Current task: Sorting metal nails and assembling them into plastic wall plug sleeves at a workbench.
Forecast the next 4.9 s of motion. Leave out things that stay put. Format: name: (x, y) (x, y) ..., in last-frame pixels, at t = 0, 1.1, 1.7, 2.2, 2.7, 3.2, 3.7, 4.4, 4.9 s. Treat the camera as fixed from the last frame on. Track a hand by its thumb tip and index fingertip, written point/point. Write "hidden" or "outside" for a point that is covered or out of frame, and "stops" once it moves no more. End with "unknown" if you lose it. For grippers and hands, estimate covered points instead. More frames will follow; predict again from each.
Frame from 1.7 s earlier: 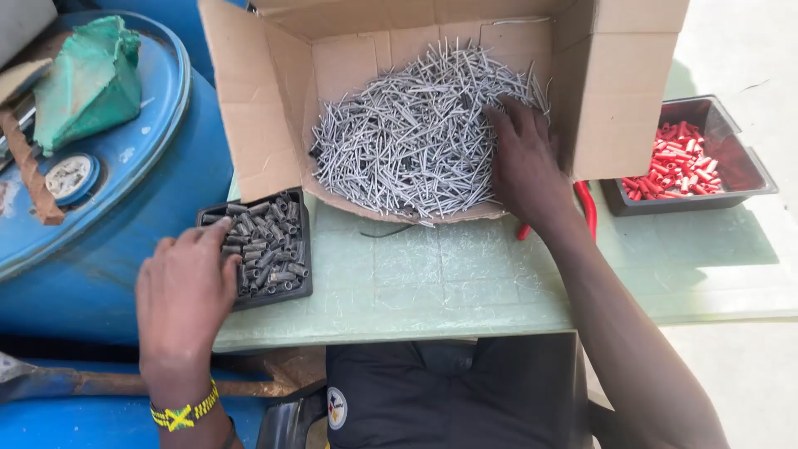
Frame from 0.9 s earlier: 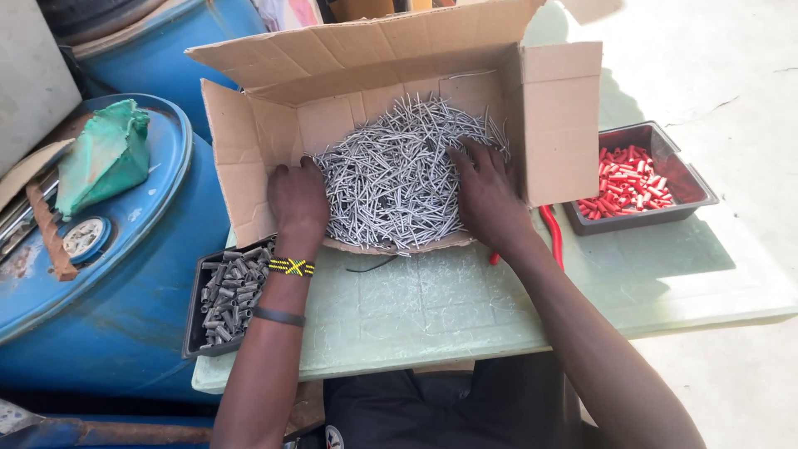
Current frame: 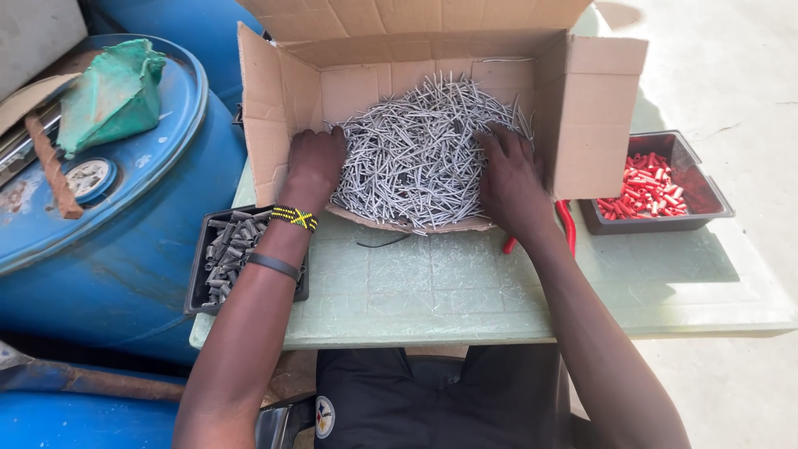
dark grey plastic sleeve: hidden hidden hidden hidden hidden hidden (367, 152) (427, 160) hidden
left hand: (323, 161)/(332, 141) (340, 139)/(348, 139) (321, 147)/(326, 156) (325, 144)/(328, 152) (324, 150)/(329, 160) (324, 155)/(329, 163) (356, 152)/(366, 155) (426, 166)/(437, 150) (423, 177)/(430, 182)
right hand: (493, 177)/(476, 137) (492, 173)/(473, 138) (489, 172)/(472, 139) (487, 174)/(472, 141) (487, 175)/(472, 141) (485, 175)/(472, 142) (483, 173)/(468, 135) (457, 142)/(460, 130) (184, 251)/(174, 239)

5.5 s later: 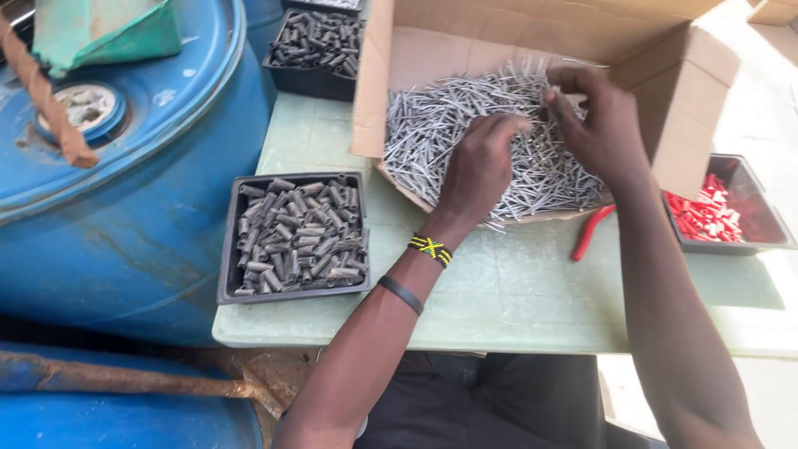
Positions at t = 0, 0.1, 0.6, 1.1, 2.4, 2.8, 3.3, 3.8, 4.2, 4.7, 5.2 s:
left hand: (504, 137)/(528, 123) (495, 136)/(530, 118) (526, 198)/(493, 115) (525, 163)/(514, 153) (498, 145)/(490, 114) (486, 147)/(485, 112) (489, 152)/(487, 115) (486, 159)/(490, 132) (484, 156)/(495, 133) (495, 155)/(497, 144) (495, 161)/(501, 145)
right hand: (548, 93)/(550, 78) (553, 126)/(554, 98) (565, 130)/(565, 102) (571, 124)/(568, 104) (571, 94)/(591, 70) (519, 196)/(513, 111) (534, 145)/(545, 100) (542, 146)/(548, 146) (520, 189)/(517, 176) (572, 115)/(580, 100) (558, 173)/(553, 165)

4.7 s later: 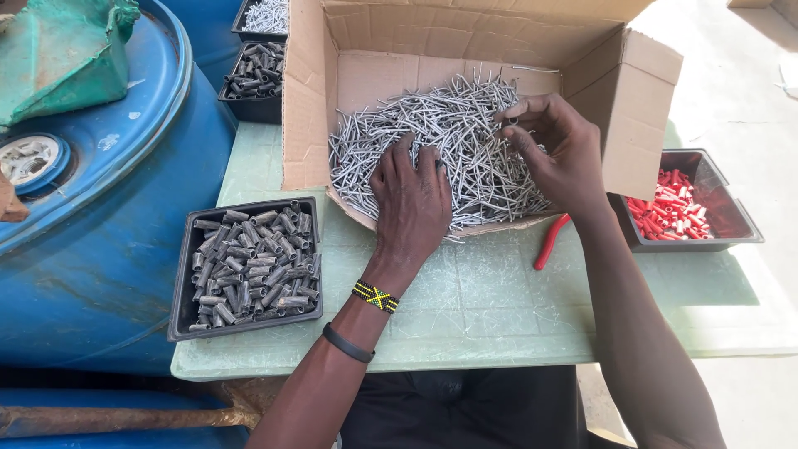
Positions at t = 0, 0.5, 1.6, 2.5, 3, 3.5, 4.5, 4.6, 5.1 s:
dark grey plastic sleeve: (439, 163) hidden (431, 150) (409, 140) (453, 171) (451, 173) (449, 172) (444, 167) (428, 156)
left hand: (436, 172)/(437, 161) (439, 178)/(442, 162) (435, 156)/(437, 145) (403, 144)/(413, 128) (461, 176)/(453, 169) (464, 175)/(447, 172) (460, 174)/(444, 173) (458, 165)/(441, 164) (418, 149)/(415, 162)
right hand: (503, 129)/(508, 114) (497, 186)/(494, 178) (497, 148)/(509, 138) (500, 153)/(506, 147) (504, 134)/(516, 132) (273, 312)/(277, 291) (214, 293)/(217, 289) (287, 243)/(271, 237) (426, 173)/(423, 145)

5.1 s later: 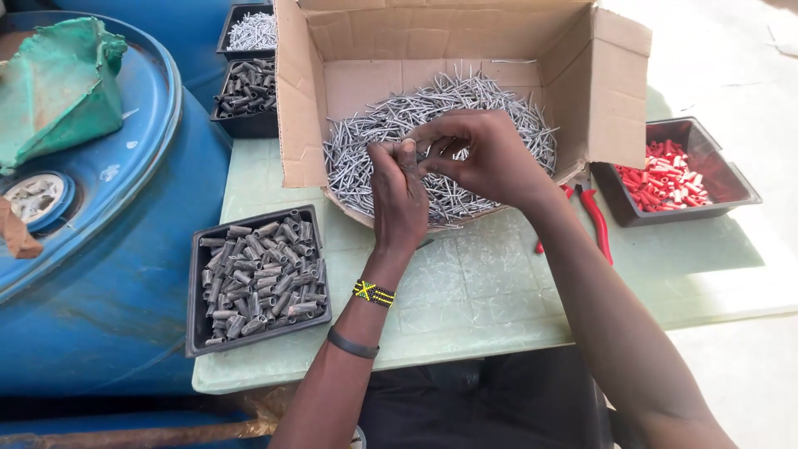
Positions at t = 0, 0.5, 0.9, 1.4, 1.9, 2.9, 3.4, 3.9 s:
left hand: (407, 146)/(406, 159) (405, 151)/(405, 156) (403, 151)/(408, 158) (410, 153)/(414, 155) (410, 153)/(419, 154) (412, 155)/(422, 156) (428, 160)/(432, 165) (432, 162)/(432, 166)
right hand: (418, 169)/(411, 142) (267, 326)/(244, 309) (225, 328)/(219, 315) (489, 179)/(491, 175) (496, 188)/(493, 184) (485, 189)/(488, 162) (484, 134)/(487, 100) (480, 122)/(466, 90)

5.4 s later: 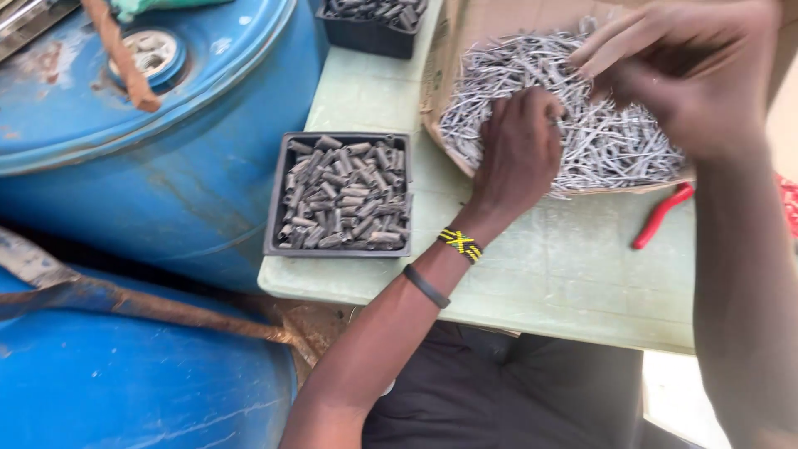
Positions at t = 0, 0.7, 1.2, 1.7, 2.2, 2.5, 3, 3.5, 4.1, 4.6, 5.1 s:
handful of silver nails: hidden hidden hidden hidden (686, 73) (736, 47) hidden hidden hidden hidden hidden
left hand: (550, 126)/(557, 115) (568, 124)/(565, 74) (563, 84)/(566, 61) (537, 103)/(559, 85) (533, 115)/(557, 92) (532, 114)/(555, 92) (533, 111)/(553, 93) (533, 113)/(553, 94) stops
right hand: (582, 58)/(588, 67) (605, 147)/(629, 57) (616, 118)/(638, 76) (588, 155)/(633, 51) (660, 94)/(672, 64) (721, 51)/(757, 26) (625, 138)/(617, 134) (623, 150)/(608, 130) (655, 114)/(655, 109) (633, 133)/(611, 146) (597, 142)/(610, 129)

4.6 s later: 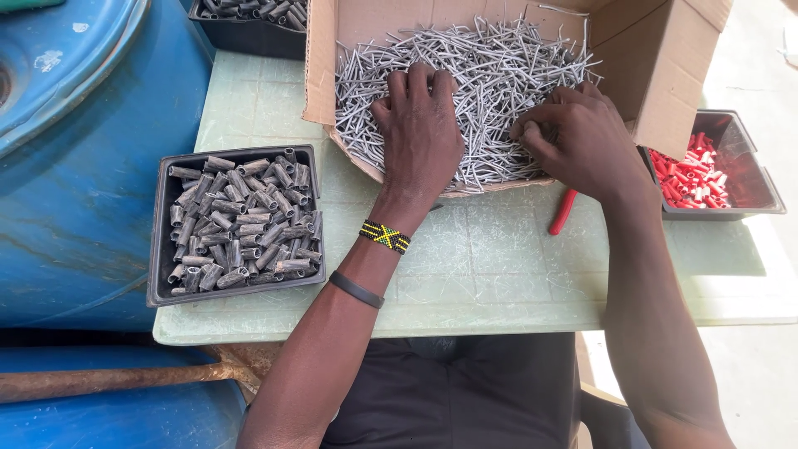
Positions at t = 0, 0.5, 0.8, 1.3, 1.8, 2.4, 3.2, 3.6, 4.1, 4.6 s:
short dark plastic sleeve: hidden hidden (519, 110) (290, 199) (346, 227) (416, 262) (282, 198) hidden hidden hidden
left hand: (435, 112)/(451, 90) (434, 117)/(447, 89) (439, 111)/(446, 91) (444, 118)/(451, 89) (441, 100)/(447, 90) (457, 102)/(452, 93) (438, 104)/(446, 91) (458, 89)/(439, 104) (440, 107)/(452, 91) (438, 106)/(460, 89)
right hand: (530, 126)/(514, 139) (502, 135)/(512, 121) (511, 114)/(525, 97) (300, 205)/(304, 180) (302, 201)/(278, 197) (372, 206)/(367, 197) (296, 209)/(280, 187) (331, 189)/(323, 189) (513, 153)/(521, 145) (500, 168)/(506, 132)

